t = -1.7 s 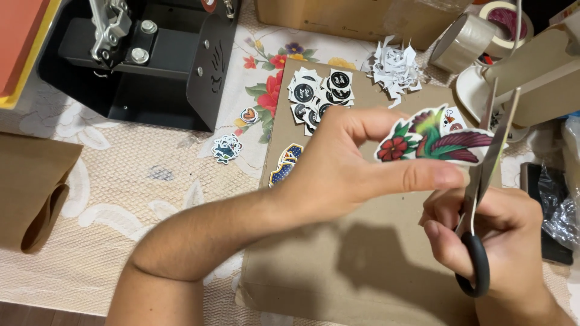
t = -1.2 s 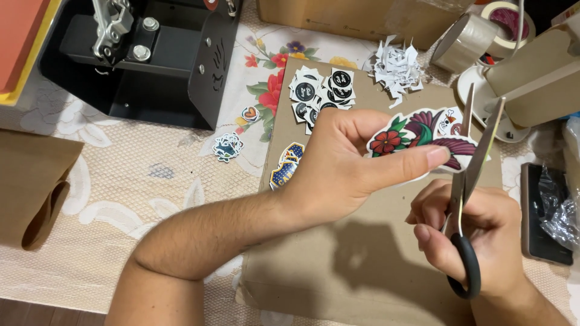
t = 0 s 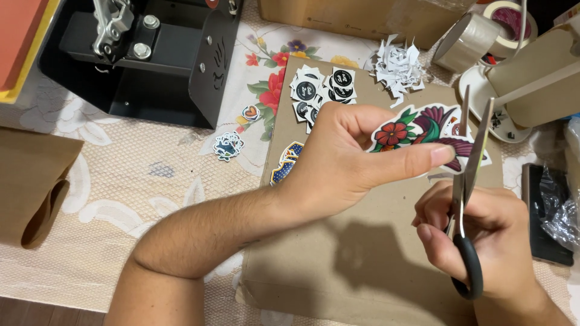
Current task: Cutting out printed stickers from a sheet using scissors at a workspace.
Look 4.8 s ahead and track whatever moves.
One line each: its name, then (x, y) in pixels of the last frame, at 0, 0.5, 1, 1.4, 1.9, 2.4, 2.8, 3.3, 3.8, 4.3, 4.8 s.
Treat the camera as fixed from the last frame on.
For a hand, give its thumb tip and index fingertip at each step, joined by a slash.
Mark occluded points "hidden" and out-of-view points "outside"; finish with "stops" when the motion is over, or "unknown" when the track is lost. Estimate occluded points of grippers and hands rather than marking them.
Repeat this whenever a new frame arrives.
black-handled scissors: (459, 197) (457, 200) (453, 203) (453, 204) (453, 204) (465, 200) (474, 209) (476, 210) (474, 206) (476, 204) (470, 208)
hummingbird sticker: (423, 137) (423, 144) (419, 147) (421, 151) (421, 153) (425, 176) (444, 205) (454, 220) (459, 222) (458, 221) (447, 229)
left hand: (445, 157)/(433, 162) (441, 167)/(442, 157) (438, 172)/(441, 160) (440, 179)/(444, 160) (439, 180)/(439, 166) (441, 167)/(443, 168) (447, 198)/(442, 201) (451, 216)/(446, 210) (454, 220)/(438, 216) (452, 220)/(438, 215) (445, 229)/(436, 222)
right hand: (417, 222)/(439, 237) (418, 229)/(437, 240) (417, 232)/(436, 241) (417, 233)/(435, 242) (419, 232)/(435, 239) (425, 229)/(443, 243) (431, 232)/(439, 244) (432, 248)/(440, 244) (434, 255)/(445, 241) (434, 257)/(451, 245) (428, 252)/(432, 235)

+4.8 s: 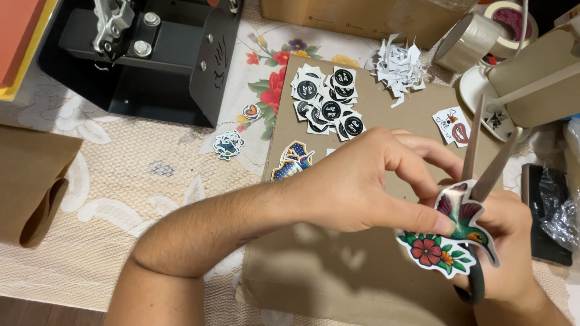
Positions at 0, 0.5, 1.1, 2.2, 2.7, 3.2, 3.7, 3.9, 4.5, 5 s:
black-handled scissors: (472, 208) (473, 205) (476, 200) (472, 193) (529, 179) (439, 171) (330, 155) (414, 144) (421, 175) (426, 177)
hummingbird sticker: (451, 229) (444, 221) (435, 198) (418, 158) (425, 141) (369, 176) (297, 167) stops
diamond-shaped paper scrap with thin tail: hidden hidden hidden (366, 184) (366, 184) (366, 184) (366, 184) (366, 184) (366, 184) (356, 170)
left hand: (448, 229)/(439, 222) (443, 220)/(438, 211) (434, 194)/(431, 187) (433, 148)/(424, 150) (432, 134)/(427, 131) (333, 157)/(336, 163) (232, 169)/(239, 180) (266, 209)/(262, 219) (369, 260)/(360, 246) (366, 263)/(352, 257)
right hand: (430, 252)/(434, 235) (427, 242)/(436, 229) (435, 222)/(443, 221) (430, 221)/(451, 233) (461, 202)/(479, 218) (386, 188)/(411, 193) (311, 174)/(319, 168) (375, 169)/(400, 139) (424, 204)/(433, 187) (359, 171)/(361, 166)

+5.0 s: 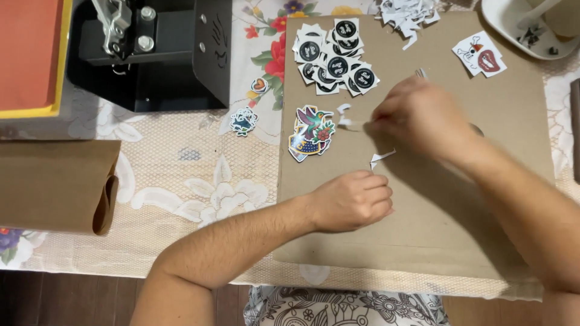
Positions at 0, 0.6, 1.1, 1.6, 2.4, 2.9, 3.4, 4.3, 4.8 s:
red lips sticker: (488, 62) (488, 62) (488, 62) (488, 62) (491, 62) (479, 74) (479, 71) (445, 74) (439, 57)
straw-hat skull sticker: (473, 51) (473, 51) (473, 51) (473, 51) (472, 56) (455, 67) (453, 68) (429, 99) (458, 78)
diamond-shaped paper scrap with thin tail: (373, 123) (396, 81) (414, 47) stops
left hand: (394, 210)/(380, 207) (361, 149)/(367, 149) (367, 157)/(373, 155) (371, 163)/(375, 162) (380, 175)/(384, 174) unknown
right hand: (376, 124)/(378, 118) (378, 96)/(380, 74) (386, 158)/(394, 155) (456, 35)/(485, 22) (476, 64)/(487, 63) (467, 70)/(480, 62) (469, 69)/(484, 66) (482, 71)/(498, 64) (472, 87)/(476, 94)

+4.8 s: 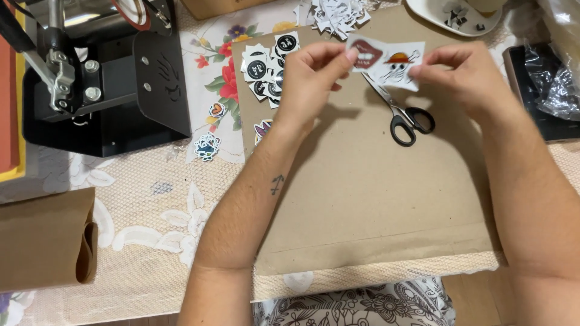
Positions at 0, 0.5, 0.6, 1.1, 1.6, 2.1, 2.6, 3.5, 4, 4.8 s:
black-handled scissors: (392, 105) (391, 106) (389, 103) (387, 102) (381, 102) (364, 85) (354, 130) (372, 139) (403, 108) (368, 164)
red lips sticker: (364, 54) (335, 53) (326, 53) (239, 49) (224, 52) (329, 85) (350, 132) (329, 123) (351, 140) (347, 142)
straw-hat skull sticker: (399, 67) (411, 71) stops
left hand: (353, 52)/(353, 52) (260, 28)/(244, 24) (257, 17)/(234, 24) (225, 31)/(218, 53) (246, 47)/(228, 34) (323, 82)/(316, 106) (345, 134)/(352, 129) (331, 121)/(328, 131) (354, 143)/(352, 135) (358, 142)/(357, 148)
right hand: (407, 75)/(413, 80) (411, 119)/(400, 90) (411, 121)/(399, 93) (405, 125)/(408, 125) (403, 117)/(402, 115) (373, 109)/(370, 92) (357, 156)/(350, 123) (350, 164)/(363, 140) (365, 129)/(388, 119) (346, 187)/(361, 185)

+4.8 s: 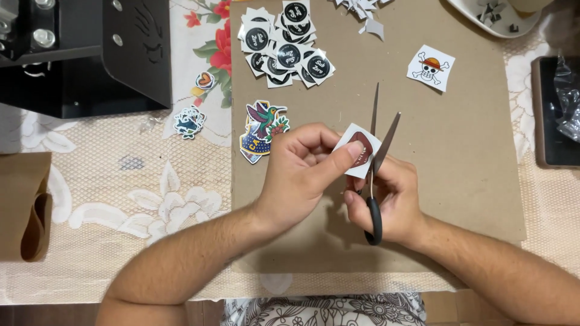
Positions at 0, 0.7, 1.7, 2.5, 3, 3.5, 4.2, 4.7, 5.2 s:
red lips sticker: (359, 149) (360, 148) (356, 149) (348, 151) (345, 153) (354, 143) (356, 156) (354, 154) (353, 160)
left hand: (368, 147)/(364, 154) (367, 147)/(362, 153) (362, 150)/(354, 155) (355, 154)/(345, 156) (352, 154)/(340, 158) (358, 140)/(364, 143) (360, 151)/(360, 155) (366, 148)/(359, 171) (361, 155)/(360, 156)
right hand: (343, 193)/(360, 192) (349, 189)/(365, 193) (347, 192)/(363, 194) (348, 195)/(362, 195) (350, 197)/(364, 199) (352, 188)/(367, 193) stops

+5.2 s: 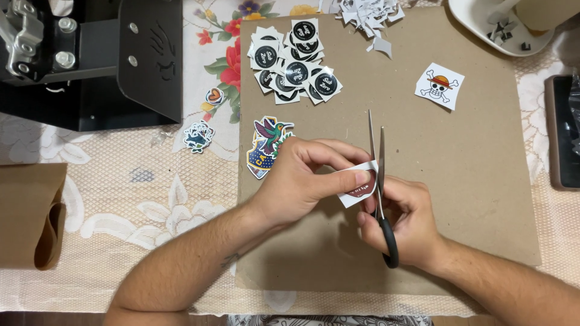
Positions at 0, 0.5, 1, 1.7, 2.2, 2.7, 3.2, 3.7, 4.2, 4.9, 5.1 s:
red lips sticker: (359, 182) (355, 180) (351, 171) (353, 165) (359, 159) (360, 160) (359, 156) (357, 153) (353, 153) (355, 159) (355, 160)
left hand: (367, 177)/(366, 178) (365, 178)/(363, 180) (363, 167)/(363, 164) (367, 169)/(363, 171) (363, 167)/(360, 177) (367, 171)/(362, 188) (363, 167)/(362, 168) (359, 160)/(361, 158) (357, 158)/(359, 155) (362, 166)/(362, 164) (361, 164)/(361, 164)

